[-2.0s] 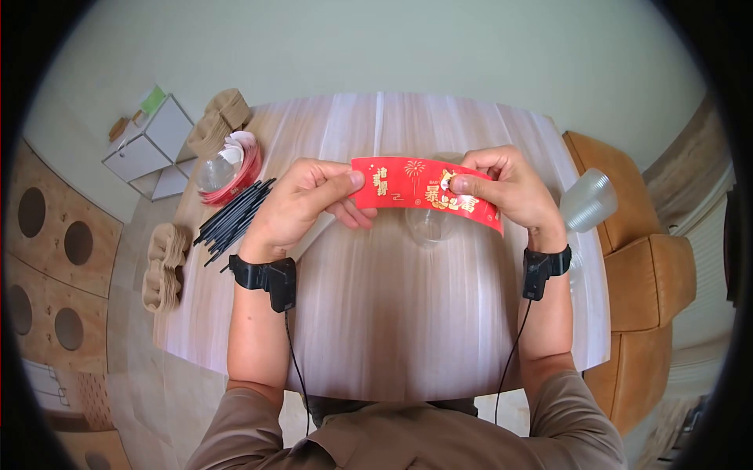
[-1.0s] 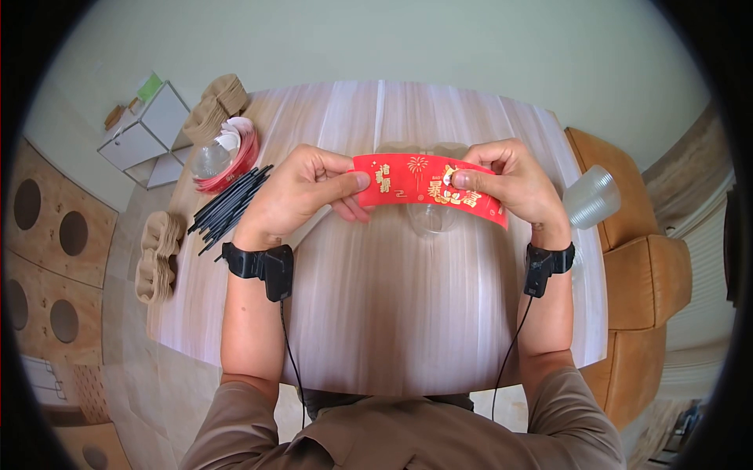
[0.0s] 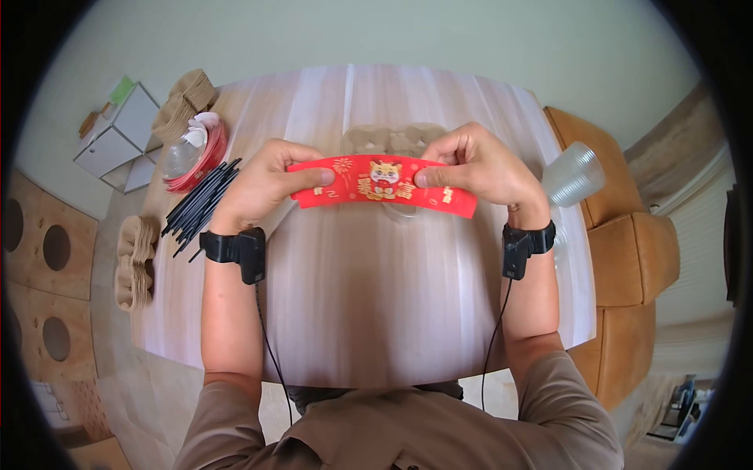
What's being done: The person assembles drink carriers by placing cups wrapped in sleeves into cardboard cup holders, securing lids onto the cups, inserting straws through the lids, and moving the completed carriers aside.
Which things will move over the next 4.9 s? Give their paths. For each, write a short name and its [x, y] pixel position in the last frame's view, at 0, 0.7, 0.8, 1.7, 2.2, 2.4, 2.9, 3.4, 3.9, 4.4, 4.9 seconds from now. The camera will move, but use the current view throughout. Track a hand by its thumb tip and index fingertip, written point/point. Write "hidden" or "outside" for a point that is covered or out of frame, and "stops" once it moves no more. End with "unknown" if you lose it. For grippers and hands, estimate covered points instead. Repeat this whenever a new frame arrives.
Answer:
red cup sleeve with tiger print: [379, 180] [371, 174] [368, 175] [402, 234] [412, 232] [419, 226] [410, 217] [408, 233] [400, 231] [401, 234] [404, 239]
clear plastic cup: [402, 204] [402, 204] [402, 204] [402, 204] [402, 204] [402, 204] [402, 204] [403, 215] [388, 216] [383, 228] [394, 233]
left hand: [332, 177]/[334, 181] [311, 174]/[315, 174] [310, 175]/[314, 176] [378, 223]/[373, 222] [374, 215]/[367, 213] [374, 215]/[372, 209] [377, 212]/[371, 204] [378, 215]/[383, 208] [377, 214]/[384, 210] [378, 214]/[383, 210] [386, 216]/[395, 202]
right hand: [416, 177]/[418, 180] [451, 177]/[432, 172] [449, 177]/[432, 174] [451, 218]/[454, 245] [446, 230]/[459, 255] [454, 216]/[474, 241] [428, 157]/[463, 186] [440, 203]/[447, 203] [424, 200]/[417, 175] [417, 208]/[404, 203] [407, 213]/[398, 204]

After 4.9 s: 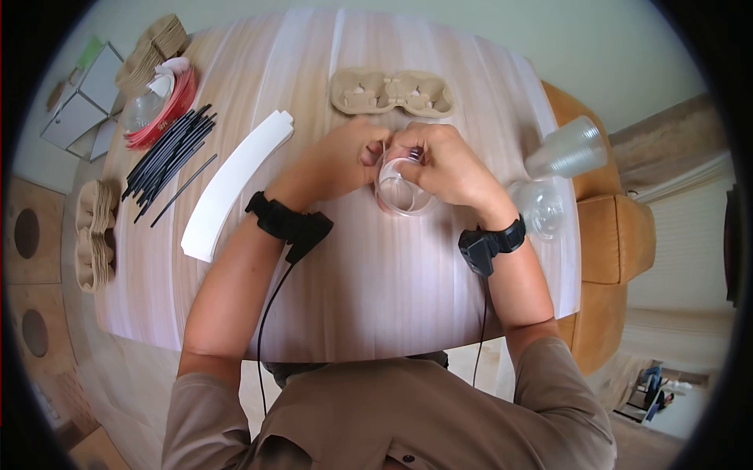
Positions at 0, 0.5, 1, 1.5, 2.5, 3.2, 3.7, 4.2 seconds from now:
red cup sleeve with tiger print: [398, 195] [399, 185] [401, 182] [395, 178] [391, 169] [393, 163] [393, 169] [399, 165]
clear plastic cup: [406, 186] [415, 176] [418, 172] [410, 173] [403, 159] [400, 155] [402, 156] [412, 151]
left hand: [377, 169]/[388, 153] [387, 160]/[388, 170] [395, 144]/[385, 179] [392, 133]/[387, 167] [391, 197]/[394, 155] [399, 194]/[396, 147] [394, 150]/[396, 155] [349, 120]/[362, 98]
right hand: [403, 166]/[393, 156] [407, 159]/[406, 148] [408, 163]/[410, 156] [403, 157]/[405, 153] [411, 147]/[408, 146] [408, 141]/[412, 146] [413, 141]/[412, 142] [423, 138]/[420, 141]

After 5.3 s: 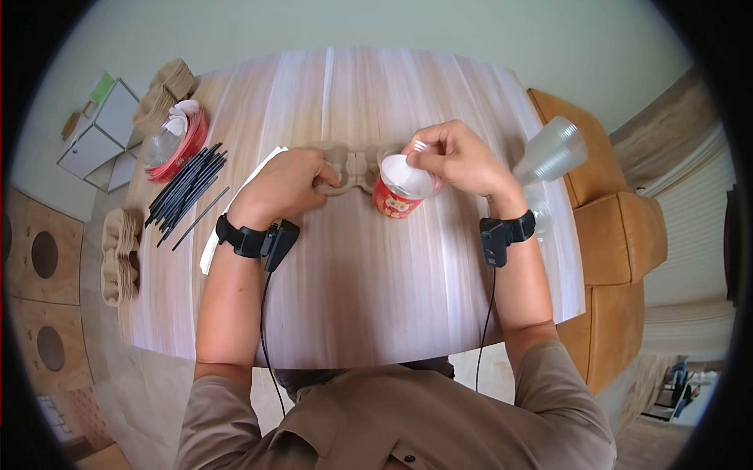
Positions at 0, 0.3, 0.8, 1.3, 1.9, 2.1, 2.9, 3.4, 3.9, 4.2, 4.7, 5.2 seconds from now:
red cup sleeve with tiger print: [399, 194] [396, 168] [388, 165] [389, 169] [386, 171] [389, 170] [389, 171] [395, 138] stops
clear plastic cup: [406, 180] [402, 152] [394, 152] [391, 158] [389, 161] [389, 161] [389, 161] [397, 129] stops
cardboard two-cup carrier: [358, 167] [360, 167] [360, 167] [360, 167] [360, 167] [360, 167] [360, 167] [360, 167] [360, 167] [360, 167] [371, 148] [370, 148]
left hand: [317, 197]/[330, 182] [375, 155]/[378, 147] [374, 139]/[384, 146] [373, 143]/[383, 150] [373, 149]/[375, 124] [381, 167]/[384, 127] [376, 180]/[373, 124] [343, 193]/[338, 134] [328, 157]/[315, 107] [326, 178]/[322, 124] [343, 164]/[336, 128] [344, 177]/[337, 129]
right hand: [411, 158]/[411, 166] [417, 133]/[416, 134] [407, 132]/[408, 137] [401, 139]/[403, 146] [403, 126]/[401, 142] [399, 136]/[395, 146] [398, 136]/[396, 142] [421, 122]/[416, 129] [550, 92]/[545, 91] [577, 131]/[575, 128] [581, 137]/[579, 137] [577, 140]/[578, 143]

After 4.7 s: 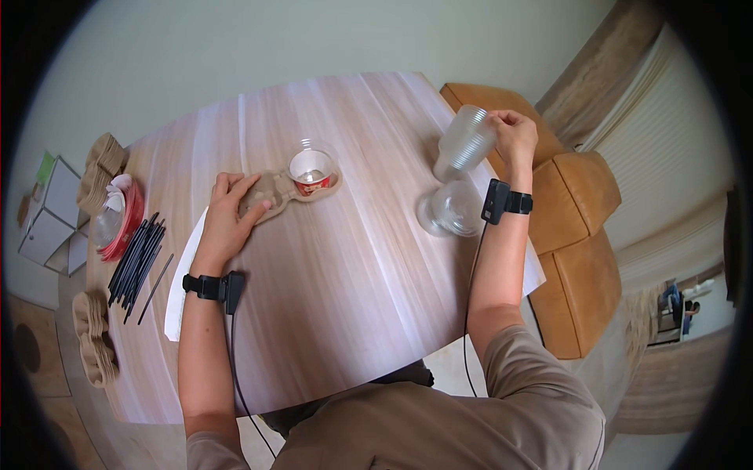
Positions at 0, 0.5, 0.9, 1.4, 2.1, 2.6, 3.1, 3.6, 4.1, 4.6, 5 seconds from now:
clear plastic cup: [471, 130] [471, 129] [480, 123] [343, 162] [290, 215] [286, 220] [276, 235] stops
red cup sleeve with gold characters: hidden hidden hidden hidden hidden [191, 257] [191, 208] [269, 199] [266, 202] [263, 205] [264, 209]
left hand: [267, 209]/[255, 176] [270, 221]/[255, 177] [269, 216]/[248, 168] [219, 252]/[201, 221] [215, 248]/[201, 232] [212, 245]/[195, 224] [151, 215]/[179, 144] [215, 196]/[217, 191] [209, 212]/[208, 219] [208, 215]/[206, 224] [208, 222]/[205, 230]
right hand: [492, 118]/[491, 118] [490, 122]/[492, 124] [505, 109]/[504, 111] [360, 121]/[353, 118] [297, 190]/[298, 191] [295, 195]/[297, 195] [295, 163]/[294, 167] [303, 191]/[304, 191] [313, 181]/[319, 184] [311, 183]/[315, 185] [310, 187]/[314, 189]

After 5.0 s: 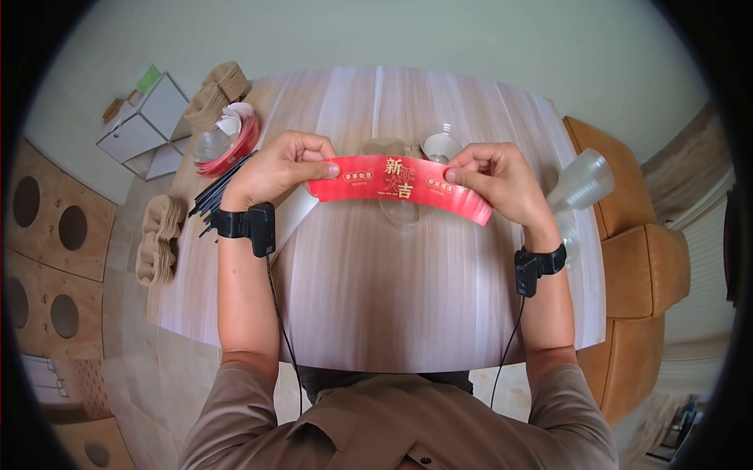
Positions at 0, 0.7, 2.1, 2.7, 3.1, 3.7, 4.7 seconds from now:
left hand: [340, 172]/[333, 178] [341, 174]/[333, 181] [343, 180]/[340, 185] [345, 185]/[347, 185] stops

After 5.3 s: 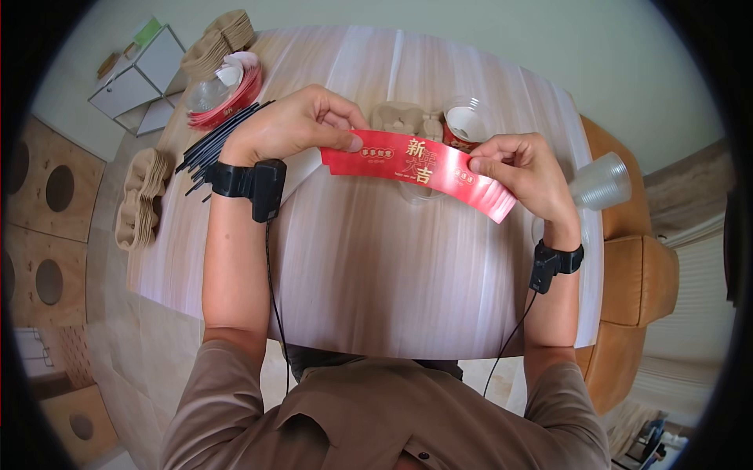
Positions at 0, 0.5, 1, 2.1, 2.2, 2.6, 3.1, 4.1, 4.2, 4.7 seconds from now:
clear plastic cup: [418, 183] [418, 183] [418, 183] [418, 183] [427, 164] [436, 197] [429, 187] [438, 198] [439, 198] [428, 181]
red cup sleeve with gold characters: [419, 161] [420, 161] [418, 174] [410, 195] [399, 195] [425, 222] [420, 201] [422, 208] [423, 207] [421, 188]
left hand: [357, 146]/[365, 145] [361, 147]/[368, 146] [372, 156]/[382, 155] [375, 190]/[379, 185] [370, 189]/[374, 185] [395, 181]/[402, 178] [402, 169]/[408, 166] [420, 171]/[432, 157] [424, 162]/[433, 156] [426, 158]/[422, 174]
right hand: [472, 162]/[471, 164] [473, 163]/[471, 163] [475, 168]/[472, 169] [452, 151]/[474, 184] [448, 167]/[471, 183] [462, 203]/[475, 199] [448, 182]/[446, 169] [440, 183]/[435, 173] [443, 182]/[439, 173] [442, 160]/[445, 161]

